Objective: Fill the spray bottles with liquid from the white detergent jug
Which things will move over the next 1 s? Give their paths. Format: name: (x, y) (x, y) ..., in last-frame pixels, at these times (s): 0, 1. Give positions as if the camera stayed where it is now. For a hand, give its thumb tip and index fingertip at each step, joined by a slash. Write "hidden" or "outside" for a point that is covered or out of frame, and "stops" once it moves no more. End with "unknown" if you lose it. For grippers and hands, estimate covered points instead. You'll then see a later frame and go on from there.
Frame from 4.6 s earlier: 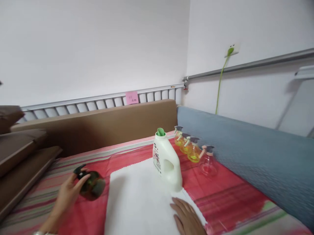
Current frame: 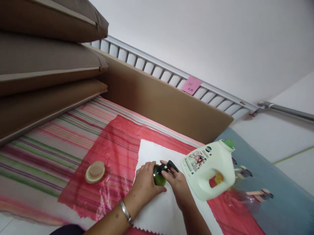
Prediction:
dark green round bottle: (159, 176) (154, 169)
black pump head with tube: (168, 167) (203, 163)
left hand: (165, 190)/(157, 163) (159, 182)/(151, 157)
right hand: (162, 170)/(162, 163) (196, 171)/(198, 165)

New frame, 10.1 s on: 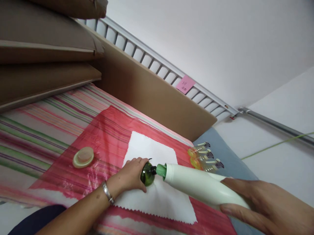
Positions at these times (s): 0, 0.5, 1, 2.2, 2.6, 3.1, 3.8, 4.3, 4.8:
dark green round bottle: (147, 174) (143, 170) (144, 170) (144, 172) stops
black pump head with tube: hidden (152, 168) (152, 168) (159, 163) (189, 158) (156, 163) stops
white detergent jug: (204, 187) (197, 169) (193, 159) (184, 155) stops
left hand: (147, 193)/(150, 162) (142, 187)/(145, 158) (142, 187)/(145, 157) (143, 189)/(145, 158) (144, 191)/(146, 159) (144, 190)/(146, 159) (144, 190)/(148, 161) stops

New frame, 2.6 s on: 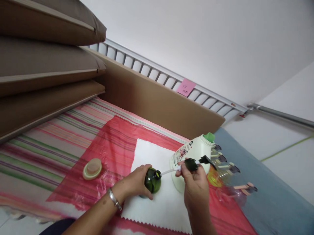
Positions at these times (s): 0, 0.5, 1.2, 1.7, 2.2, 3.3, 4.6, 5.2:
black pump head with tube: (194, 164) (162, 171) stops
right hand: (183, 162)/(184, 162) (157, 176)/(159, 170) (159, 175)/(158, 167) (159, 176)/(161, 168) (158, 175)/(161, 170) (159, 177)/(158, 168) (160, 176)/(160, 166) (158, 175)/(161, 170)

